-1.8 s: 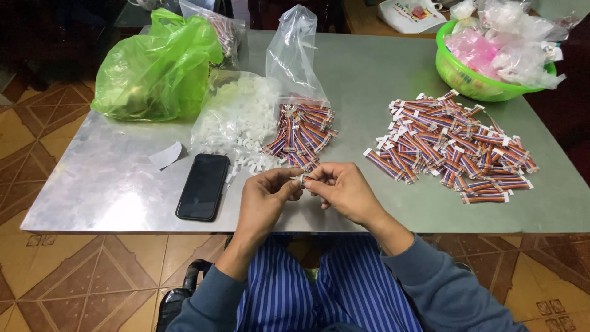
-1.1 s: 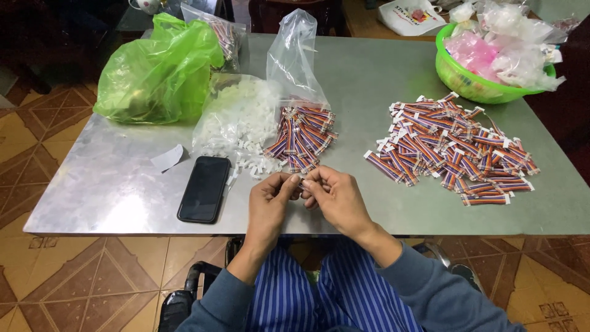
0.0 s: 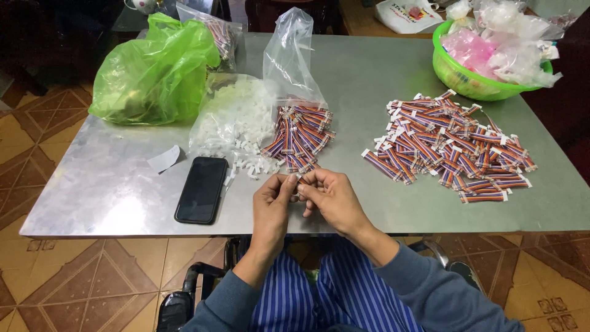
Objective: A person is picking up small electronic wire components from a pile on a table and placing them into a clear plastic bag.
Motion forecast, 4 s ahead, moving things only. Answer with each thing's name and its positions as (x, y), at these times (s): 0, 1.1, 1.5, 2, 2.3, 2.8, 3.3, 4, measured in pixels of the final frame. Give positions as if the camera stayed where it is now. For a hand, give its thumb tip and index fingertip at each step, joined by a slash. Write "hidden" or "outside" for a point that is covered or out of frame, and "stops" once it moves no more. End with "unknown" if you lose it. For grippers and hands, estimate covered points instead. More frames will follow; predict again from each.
striped ribbon cable with white plug: (305, 184) (373, 169) (400, 163) stops
striped ribbon cable: hidden hidden (306, 159) (310, 146) (316, 151) (312, 156) (308, 170) (328, 152)
left hand: (297, 173)/(305, 182) (223, 178)/(200, 162) (224, 179)/(198, 162) (304, 187)/(301, 179) (301, 186)/(299, 179) (300, 183)/(297, 175) (290, 181)/(276, 160) (291, 189)/(289, 181)
right hand: (298, 187)/(297, 189) (341, 157)/(341, 155) (313, 175)/(315, 162) (323, 156)/(320, 149) (332, 154)/(324, 144) (320, 164)/(321, 159) (317, 180)/(317, 177) (325, 165)/(332, 164)

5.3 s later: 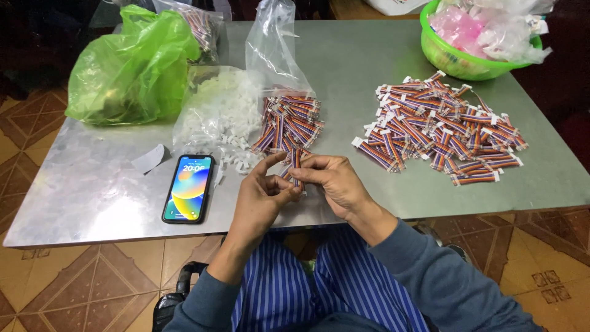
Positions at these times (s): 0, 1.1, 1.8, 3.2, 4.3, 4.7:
striped ribbon cable: (297, 168) (302, 194) (301, 187) (316, 168) (308, 171) (309, 171)
small white plastic connector: hidden hidden hidden (253, 163) (287, 167) (287, 168)
left hand: (301, 190)/(286, 154) (295, 172)/(292, 172) (286, 166)/(284, 175) (262, 166)/(263, 161) (284, 167)/(286, 157) (282, 167)/(286, 158)
right hand: (289, 172)/(294, 174) (284, 191)/(294, 193) (277, 181)/(277, 179) (298, 170)/(297, 168) (295, 172)/(293, 174) (299, 170)/(295, 174)

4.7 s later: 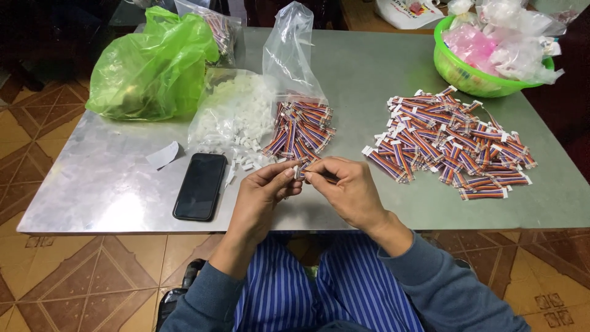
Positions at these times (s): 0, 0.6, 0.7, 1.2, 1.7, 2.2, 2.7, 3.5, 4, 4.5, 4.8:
left hand: (293, 171)/(296, 163) (299, 177)/(300, 166) stops
right hand: (310, 175)/(306, 179) (310, 182)/(310, 185) (312, 180)/(312, 184) (305, 181)/(306, 179) (308, 184)/(315, 185) (311, 188)/(317, 187) (311, 182)/(310, 182) (311, 182)/(311, 186) (310, 183)/(307, 180) (307, 186)/(307, 186) (308, 184)/(309, 185)

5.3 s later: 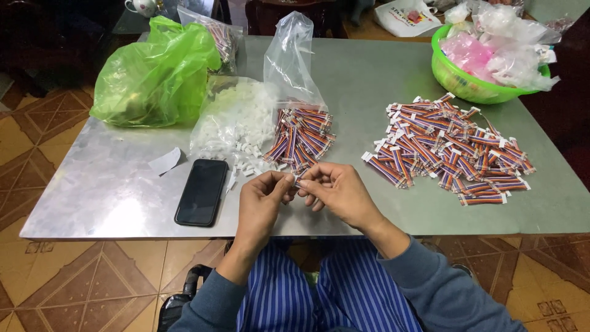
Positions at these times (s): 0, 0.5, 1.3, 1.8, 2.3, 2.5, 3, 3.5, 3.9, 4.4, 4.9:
striped ribbon cable: (309, 185) (308, 187) (306, 186) (306, 188) (331, 181) (331, 181) (330, 181) (350, 175) (366, 171) stops
striped ribbon cable: hidden hidden hidden hidden (298, 181) (293, 184) (292, 174) (297, 173) (303, 172) (311, 185) (306, 206)
small white plastic connector: (296, 181) (297, 183) (295, 180) (293, 181) (317, 161) (315, 162) (314, 164) (334, 161) (349, 159) stops
left hand: (293, 176)/(296, 180) (294, 175)/(301, 182) (294, 174)/(299, 184) (289, 175)/(295, 188) (282, 197)/(283, 185) (285, 200)/(283, 189) (291, 191)/(289, 180) (298, 187)/(280, 164) (304, 190)/(283, 153) (311, 202)/(296, 162) (302, 179)/(299, 176)
right hand: (301, 184)/(300, 183) (303, 180)/(299, 187) (299, 189)/(298, 190) (297, 187)/(294, 192) (319, 165)/(318, 170) (316, 167)/(315, 171) (317, 169)/(318, 167) (329, 160)/(330, 160) (294, 189)/(296, 186) (298, 181)/(305, 182) (292, 198)/(299, 199)

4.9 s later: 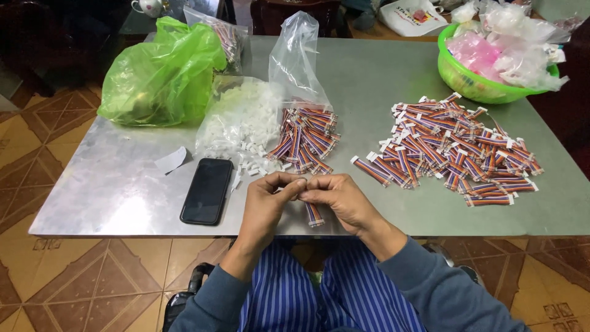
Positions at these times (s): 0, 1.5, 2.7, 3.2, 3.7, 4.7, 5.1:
striped ribbon cable: (312, 207) (323, 184) (320, 177) (321, 179) (321, 180) (320, 184) (323, 187)
left hand: (307, 179)/(305, 176) (258, 178)/(255, 168) (296, 175)/(298, 165) (297, 176)/(300, 165) (298, 176)/(300, 166) (301, 179)/(303, 170) (308, 186)/(307, 172)
right hand: (297, 198)/(305, 200) (309, 180)/(309, 181) (309, 179)/(309, 182) (310, 180)/(309, 183) (310, 180)/(310, 183) (311, 184)/(309, 187) (316, 186)/(315, 190)

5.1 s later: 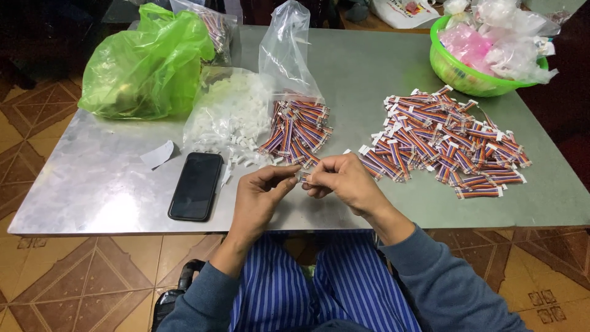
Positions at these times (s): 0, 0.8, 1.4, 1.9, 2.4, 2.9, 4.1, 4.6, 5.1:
striped ribbon cable: (314, 180) (312, 178) (312, 178) (309, 179) (306, 177) (303, 179) (303, 178) (322, 170) hidden
small white plastic connector: (299, 175) (295, 175) (298, 177) (295, 178) (293, 172) (293, 174) (293, 172) (311, 160) hidden
left hand: (300, 179)/(298, 165) (294, 178)/(295, 166) (298, 179)/(300, 166) (295, 179)/(297, 167) (290, 168)/(296, 168) (290, 168)/(296, 174) (290, 167)/(296, 177) (253, 156)/(261, 155) (273, 181)/(279, 166)
right hand: (308, 179)/(307, 183) (301, 179)/(297, 183) (307, 177)/(305, 183) (305, 184)/(304, 187) (301, 177)/(300, 177) (300, 173)/(296, 178) (296, 177)/(294, 179) (313, 163)/(314, 164) (319, 156)/(313, 150)

